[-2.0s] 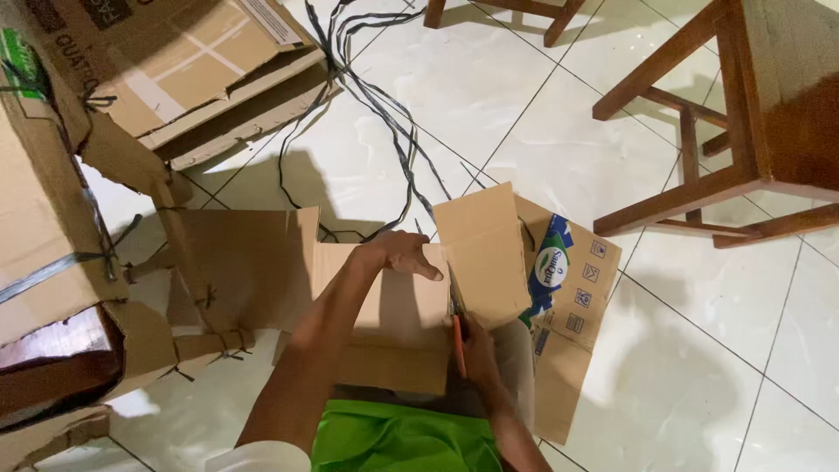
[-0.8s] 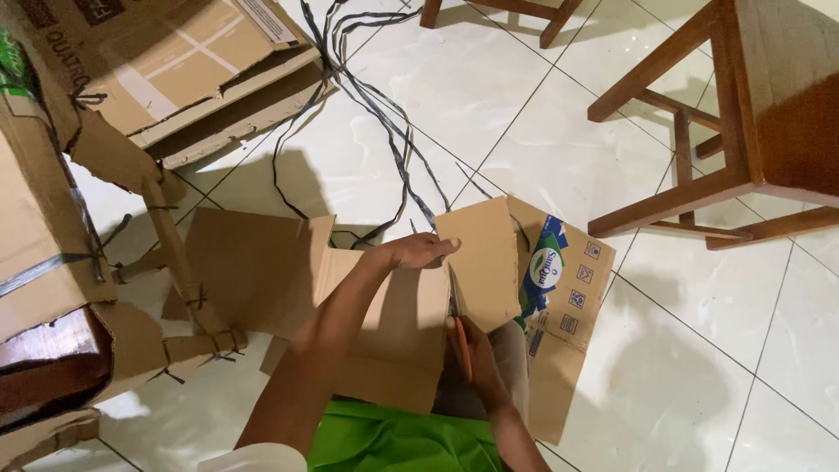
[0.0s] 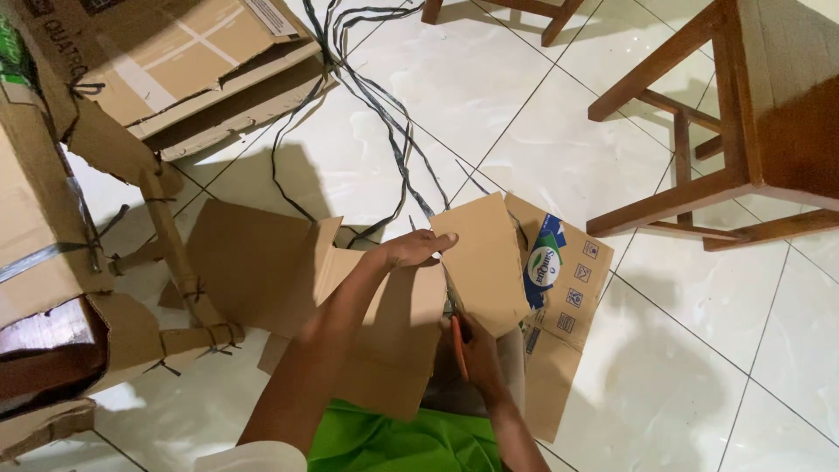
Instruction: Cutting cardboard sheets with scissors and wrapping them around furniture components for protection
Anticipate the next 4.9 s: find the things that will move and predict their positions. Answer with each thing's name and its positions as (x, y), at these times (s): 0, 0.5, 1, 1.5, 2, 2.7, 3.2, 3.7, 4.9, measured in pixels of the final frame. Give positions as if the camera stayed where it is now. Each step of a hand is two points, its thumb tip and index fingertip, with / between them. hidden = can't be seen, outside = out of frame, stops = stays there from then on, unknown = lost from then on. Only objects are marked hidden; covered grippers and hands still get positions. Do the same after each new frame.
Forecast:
orange-handled scissors: (455, 325) (452, 325) (467, 364) (502, 283) (563, 254) (425, 313) (433, 303) (535, 237) (547, 254)
large creased cardboard sheet: (325, 291) (326, 293) (320, 294) (302, 292) (302, 292) (311, 282) (327, 284) (421, 232) (423, 206)
small rectangular cardboard piece: (482, 262) (482, 263) (466, 258) (451, 297) (506, 277) (502, 236) stops
left hand: (458, 234)/(442, 247) (459, 233)/(454, 260) (439, 225)/(426, 257) (435, 252)/(423, 276) (438, 263)/(434, 251) (342, 325)/(329, 315) (380, 295)/(377, 283) (366, 298)/(360, 287) (305, 211)/(300, 217)
right hand: (442, 321)/(444, 329) (438, 324)/(441, 325) (451, 364)/(458, 371) (481, 285)/(495, 293) (542, 259)/(549, 269) (404, 319)/(414, 312) (414, 326)/(421, 322) (510, 254)/(527, 249) (524, 262)/(535, 263)

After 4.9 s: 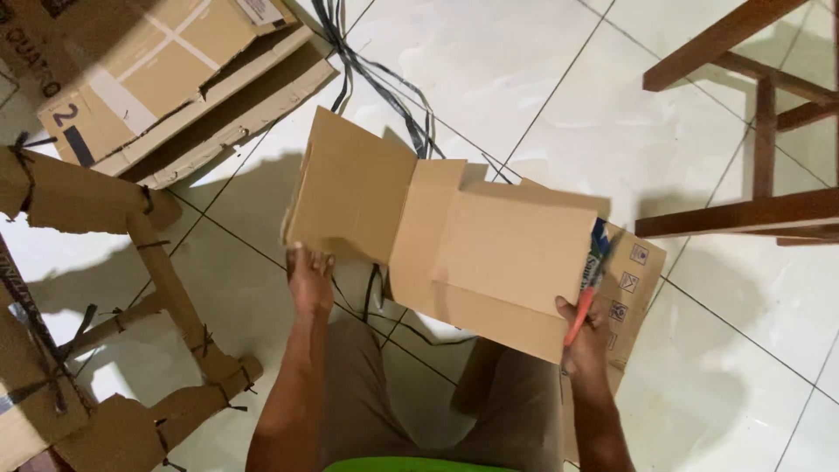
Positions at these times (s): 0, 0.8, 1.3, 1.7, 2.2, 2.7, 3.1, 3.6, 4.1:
orange-handled scissors: (589, 291) (506, 303) (491, 329) (490, 372) (454, 389) (430, 392) (430, 369) (437, 367) (446, 360)
large creased cardboard sheet: (439, 236) (373, 245) (359, 264) (356, 256) (359, 245) (357, 248) (355, 247) (360, 259) (363, 262)
left hand: (306, 246)/(304, 245) (409, 336)/(410, 341) (412, 326)/(402, 333) (418, 328)/(418, 327) (419, 308)/(414, 309) (422, 308)/(420, 316) (422, 315)/(421, 327) (430, 323)/(427, 340) (438, 326)/(431, 335)
right hand: (560, 300)/(573, 299) (488, 320)/(501, 305) (486, 332)/(490, 333) (481, 383)/(470, 370) (448, 398)/(439, 390) (417, 417)/(421, 387) (424, 369)/(412, 381) (430, 369)/(415, 385) (436, 356)/(427, 381)

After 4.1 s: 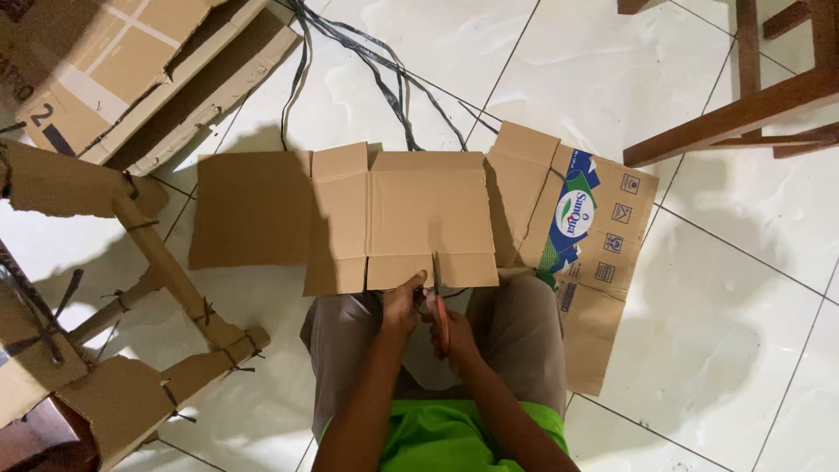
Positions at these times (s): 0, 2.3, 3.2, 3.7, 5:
left hand: (430, 274)/(425, 284) (415, 287)/(427, 267) (429, 287)/(438, 264) (425, 285)/(433, 267) (428, 278)/(436, 271)
right hand: (427, 297)/(423, 324) (437, 305)/(431, 331) (443, 311)/(446, 290) (438, 297)/(441, 291) (436, 308)/(439, 305)

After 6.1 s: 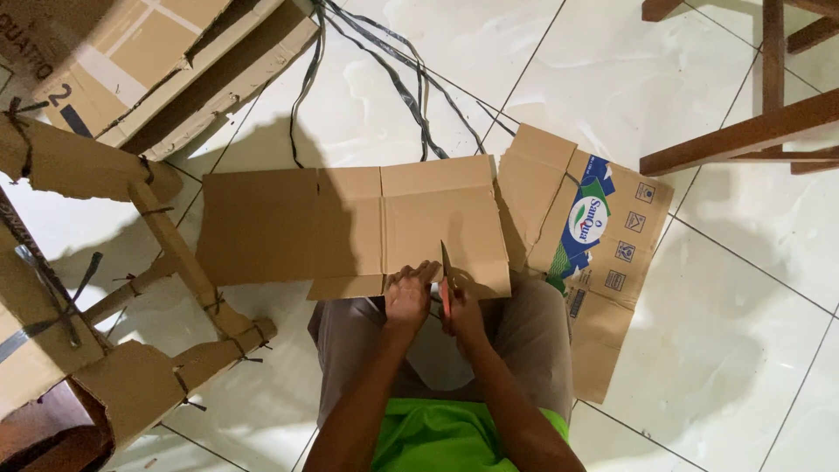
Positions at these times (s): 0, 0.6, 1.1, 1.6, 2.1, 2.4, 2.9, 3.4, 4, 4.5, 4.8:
large creased cardboard sheet: (355, 228) (352, 230) (352, 233) (349, 238) (350, 242) (352, 244) (346, 239) (350, 243) (342, 251) (340, 254) (347, 253)
left hand: (431, 283)/(441, 264) (427, 283)/(437, 265) (423, 287)/(437, 270) (419, 295)/(434, 275) (415, 297)/(426, 302) (427, 278)/(427, 285) (420, 282)/(419, 283) (423, 284)/(423, 289) (416, 288)/(418, 289) (414, 290)/(421, 286) (422, 297)/(421, 290)
right hand: (449, 282)/(445, 285) (441, 281)/(442, 284) (444, 280)/(445, 272) (439, 275)/(437, 287) (441, 278)/(445, 278) (441, 279)/(448, 282) (439, 270)/(440, 275) (441, 276)/(438, 278) (445, 284)/(436, 294) (449, 292)/(445, 307) (447, 265)/(443, 266)

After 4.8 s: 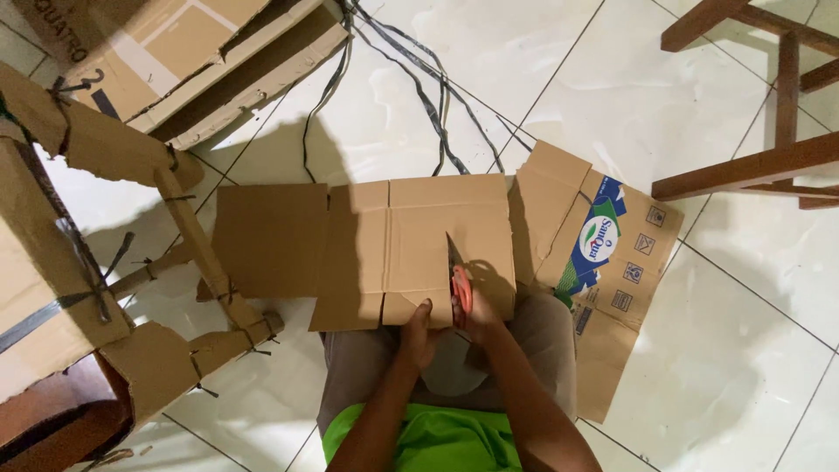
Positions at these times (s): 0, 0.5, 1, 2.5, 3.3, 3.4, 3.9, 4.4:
orange-handled scissors: (458, 271) (451, 278) (450, 273) (456, 257) (460, 240) (458, 234) stops
narrow cardboard strip: hidden hidden (481, 235) (501, 235) (501, 221) (498, 216) (499, 201) (498, 201)
left hand: (431, 300)/(429, 294) (430, 301)/(419, 295) (425, 317)/(430, 315) (431, 326)/(437, 336) (436, 331)/(439, 326) (436, 330)/(437, 325) (438, 330)/(446, 332) (437, 335)/(437, 328)
right hand: (458, 270)/(453, 272) (452, 290)/(452, 279) (453, 290)/(448, 275) (461, 268)/(458, 257) (459, 264)/(458, 241) (459, 263)/(457, 237) (465, 232)/(459, 233) (467, 232)/(463, 227)

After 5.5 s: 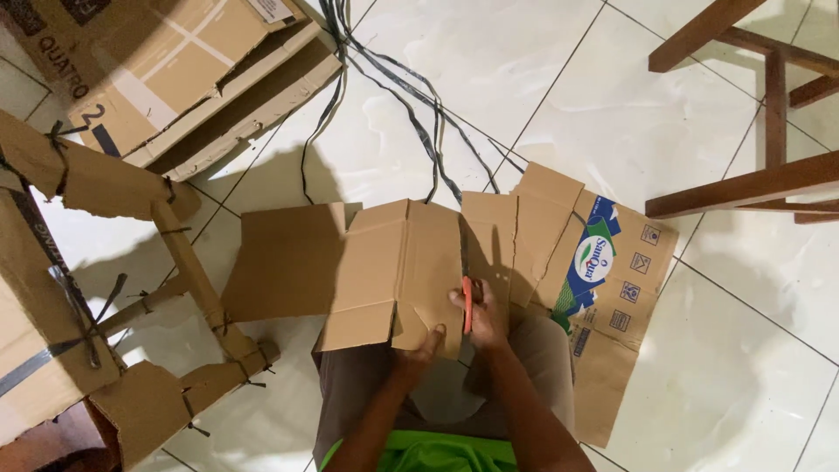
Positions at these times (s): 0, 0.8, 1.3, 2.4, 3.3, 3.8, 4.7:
orange-handled scissors: (467, 283) (509, 244) (449, 273) (442, 288) (433, 323) (424, 353) (424, 353)
large creased cardboard sheet: (361, 273) (422, 171) (395, 136) stops
narrow cardboard strip: (490, 256) (490, 256) (490, 256) (537, 195) hidden outside outside
left hand: (443, 334)/(434, 320) (412, 244)/(405, 234) (391, 277)/(376, 273) (447, 311)/(439, 299) (425, 339)/(423, 326) (341, 447)/(328, 421) outside
right hand: (453, 296)/(461, 286) (490, 252)/(508, 239) (446, 288)/(454, 271) (494, 288)/(504, 288) (423, 338)/(470, 295) outside/(362, 374) outside

